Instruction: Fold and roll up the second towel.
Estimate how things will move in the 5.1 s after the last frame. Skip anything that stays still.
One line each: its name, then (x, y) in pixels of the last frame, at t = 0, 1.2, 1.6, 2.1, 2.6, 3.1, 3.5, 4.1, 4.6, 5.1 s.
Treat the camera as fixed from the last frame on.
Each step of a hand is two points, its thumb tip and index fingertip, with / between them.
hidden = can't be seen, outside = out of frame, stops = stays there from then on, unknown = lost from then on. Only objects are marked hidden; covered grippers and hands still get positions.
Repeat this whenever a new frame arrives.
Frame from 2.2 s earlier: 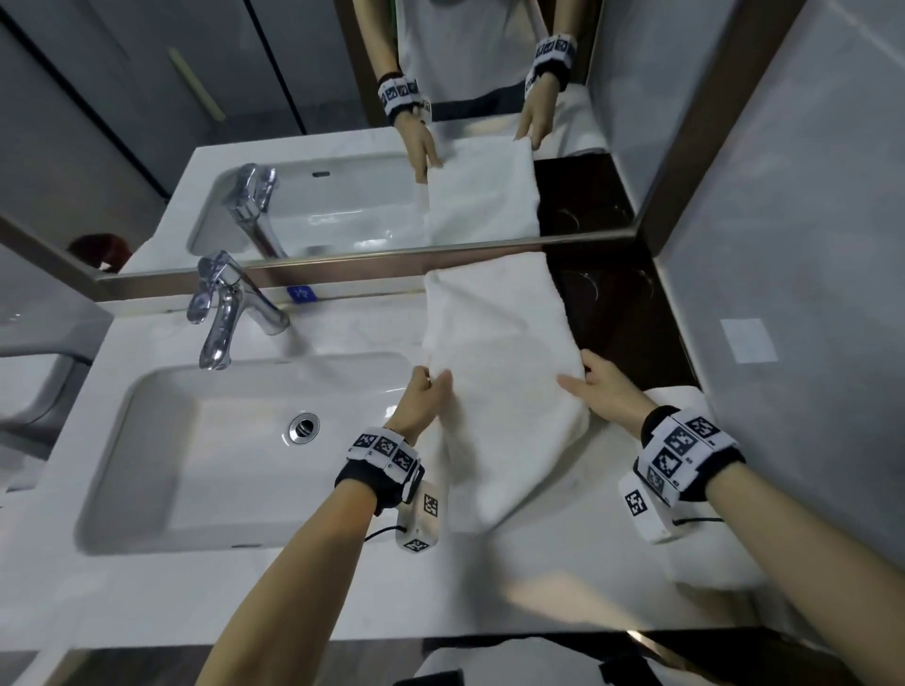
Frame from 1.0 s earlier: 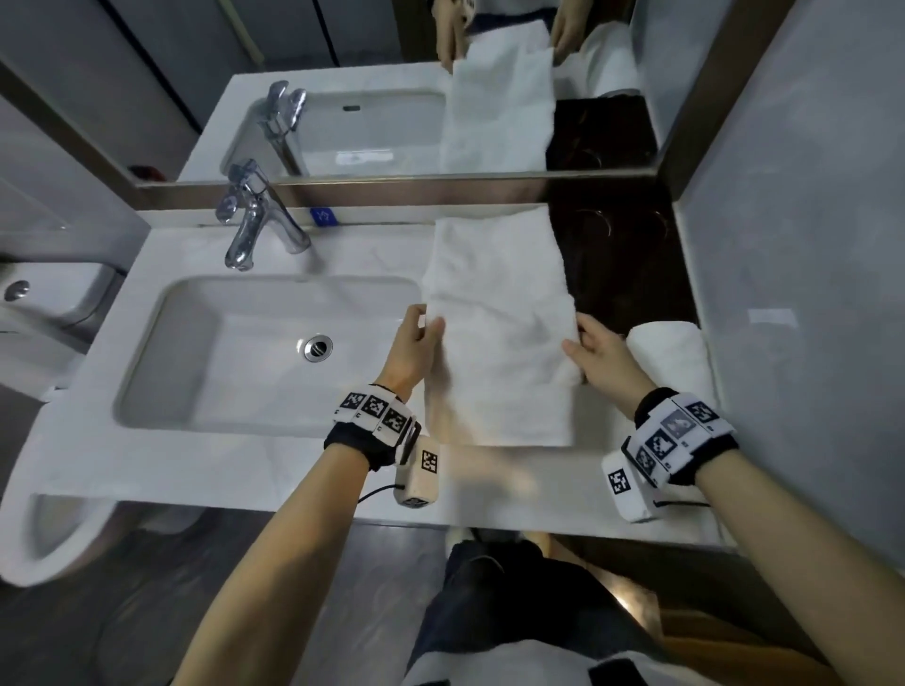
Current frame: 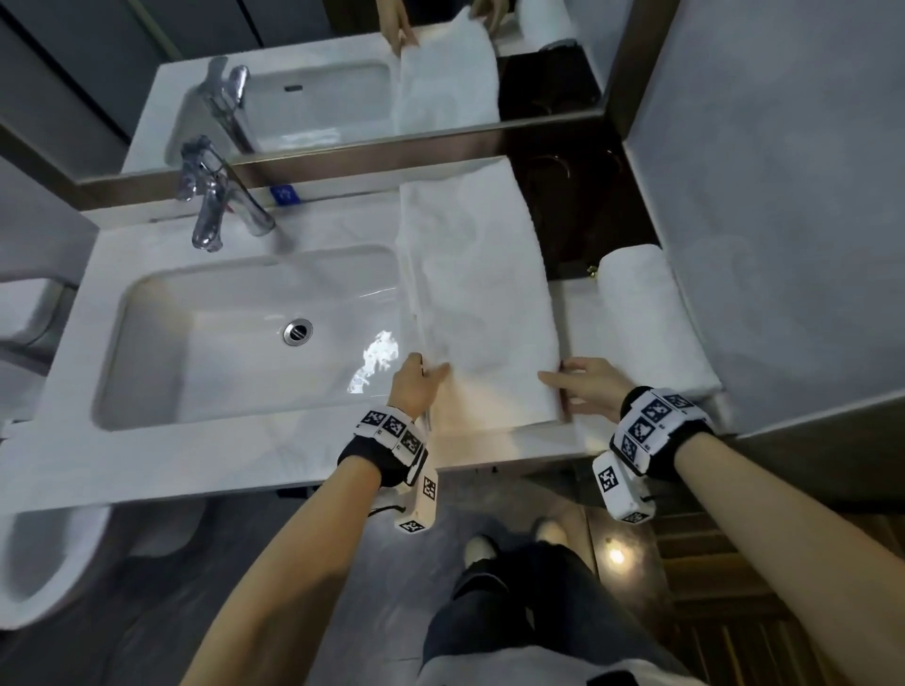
white towel: (479, 300) (488, 310) (491, 312) (492, 328) (494, 323) (490, 319) (490, 319) (484, 322) (484, 323) (487, 331)
left hand: (446, 362)/(432, 371) (449, 412)/(431, 402) (462, 425)/(465, 409) (460, 465)/(469, 436) (458, 431)/(452, 429) (461, 419)/(465, 419) (461, 447)/(463, 426) (445, 413)/(431, 413) (448, 408)/(437, 412) (445, 439)/(439, 415)
right hand: (541, 375)/(547, 371) (554, 397)/(573, 406) (566, 412)/(573, 385) (586, 457)/(567, 416) (575, 415)/(583, 418) (570, 414)/(566, 413) (568, 423)/(559, 414) (544, 394)/(563, 382) (545, 401)/(545, 399) (545, 415)/(546, 397)

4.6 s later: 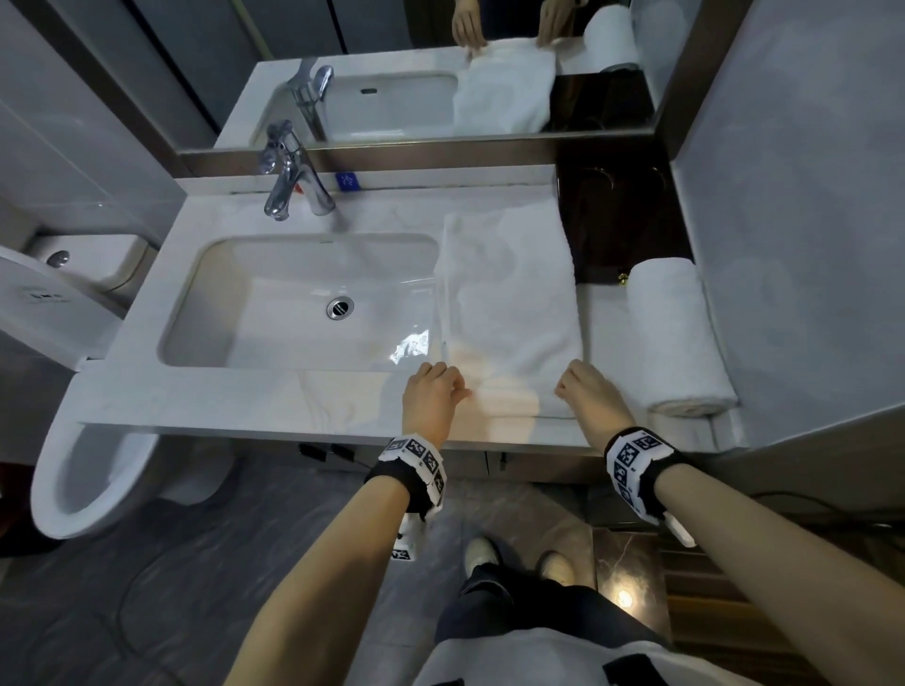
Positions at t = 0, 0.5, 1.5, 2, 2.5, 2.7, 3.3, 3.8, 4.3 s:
white towel: (511, 311) (512, 319) (513, 318) (513, 317) (514, 319) (512, 323) stops
left hand: (466, 385)/(455, 388) (459, 413)/(457, 390) (466, 404)/(454, 378) (470, 380)/(453, 392) (469, 380)/(461, 374) (468, 374)/(449, 372) (479, 416)/(468, 382) (459, 370)/(449, 367) (475, 366)/(452, 364)
right hand: (559, 391)/(560, 391) (557, 404)/(561, 390) (563, 396)/(576, 383) (558, 384)/(589, 390) (559, 380)/(590, 394) (559, 381)/(594, 394) (555, 401)/(557, 382) (544, 366)/(571, 367) (546, 358)/(577, 364)

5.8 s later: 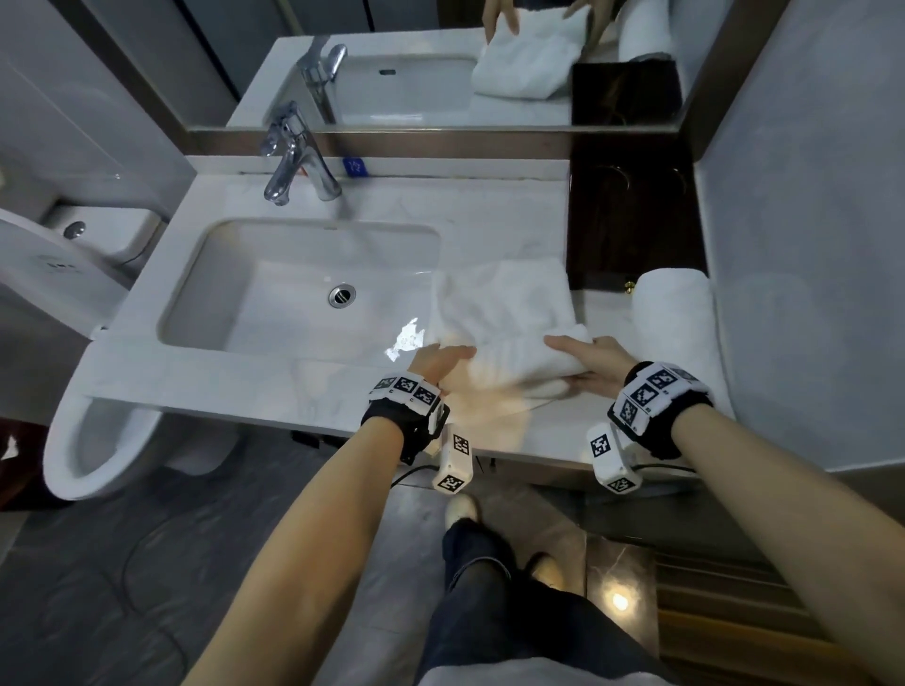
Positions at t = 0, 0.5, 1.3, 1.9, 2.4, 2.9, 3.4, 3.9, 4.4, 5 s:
white towel: (509, 339) (507, 311) (521, 238) (528, 188) (498, 252) (500, 298) (499, 305) (497, 306) (498, 307) (490, 312)
left hand: (474, 349)/(451, 355) (438, 308)/(441, 286) (478, 287)/(466, 280) (447, 223)/(458, 228) (448, 184)/(450, 156) (446, 259)/(436, 262) (461, 265)/(438, 287) (456, 349)/(436, 341) (490, 408)/(474, 364) (454, 386)/(447, 366)
right hand: (543, 341)/(554, 351) (553, 266)/(550, 279) (600, 147)/(588, 147) (632, 108)/(618, 118) (554, 268)/(549, 272) (552, 340)/(565, 345) (556, 356)/(575, 351) (554, 356)/(547, 329) (547, 362)/(556, 356) (532, 387)/(540, 367)

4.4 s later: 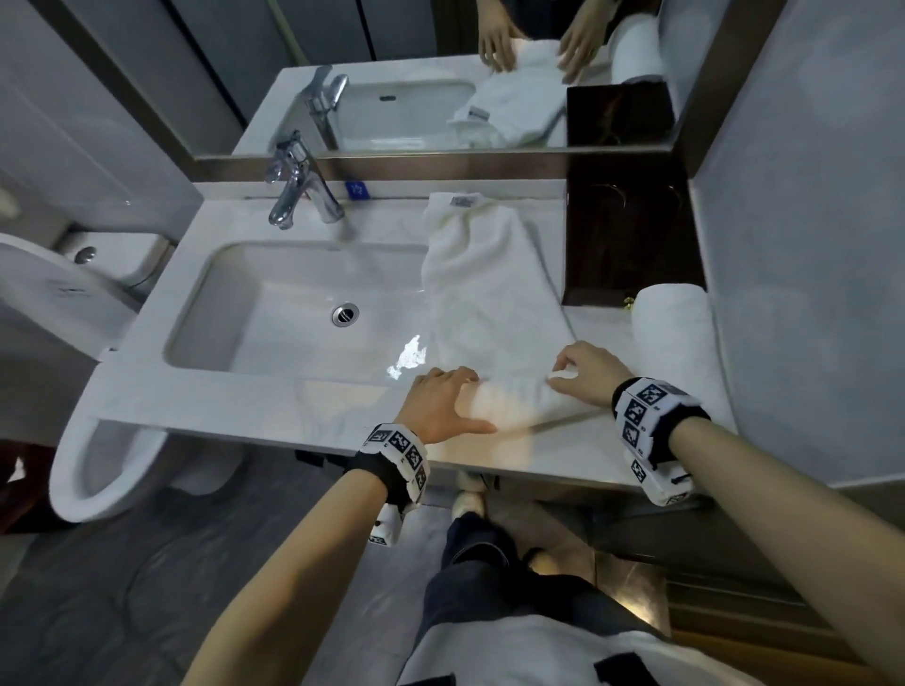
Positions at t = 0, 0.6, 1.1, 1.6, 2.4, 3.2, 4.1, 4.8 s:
white towel: (499, 325) (491, 330) (487, 327) (483, 323) (485, 326) (487, 345) stops
left hand: (493, 426)/(476, 382) (457, 404)/(449, 384) (456, 387)/(443, 379) (451, 368)/(424, 370) (449, 361)/(407, 362) (452, 373)/(435, 357) (457, 323)/(421, 298) (527, 254)/(518, 253)
right hand: (549, 379)/(557, 372) (534, 404)/(542, 384) (529, 379)/(547, 374) (523, 406)/(530, 366) (514, 358)/(556, 347) (496, 381)/(527, 388) (505, 377)/(522, 347) (504, 366)/(518, 340)

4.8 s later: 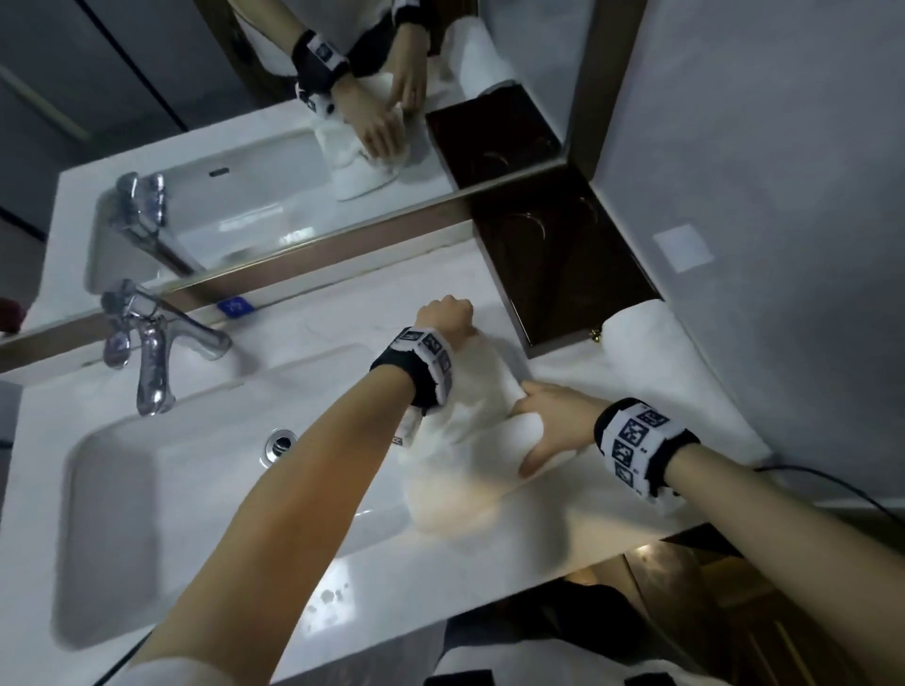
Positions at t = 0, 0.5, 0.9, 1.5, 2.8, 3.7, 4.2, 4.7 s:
white towel: (471, 436) (471, 417) (471, 418) (474, 414) (470, 416) (495, 452) (492, 452) (489, 434)
left hand: (472, 322)/(459, 320) (431, 344)/(407, 343) (407, 350)/(401, 354) (425, 392)/(404, 401) (446, 441)/(408, 439) (452, 509)/(445, 451) (457, 515)/(443, 441) (440, 466)/(437, 419)
right hand: (514, 471)/(506, 423) (520, 471)/(512, 427) (526, 472)/(520, 427) (530, 479)/(520, 423) (528, 470)/(499, 404) (524, 493)/(505, 431) (520, 496)/(510, 437) (521, 480)/(498, 401)

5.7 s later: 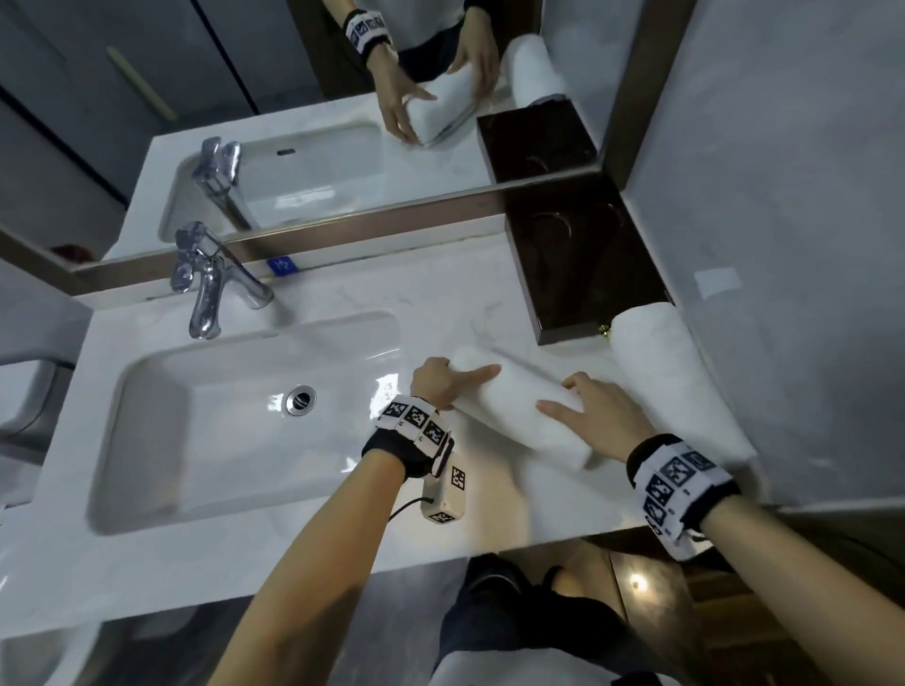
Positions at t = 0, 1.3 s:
white towel: (519, 406) (616, 404)
left hand: (496, 365)/(462, 375) (618, 383)/(601, 341)
right hand: (537, 403)/(563, 384) (642, 399)/(647, 361)

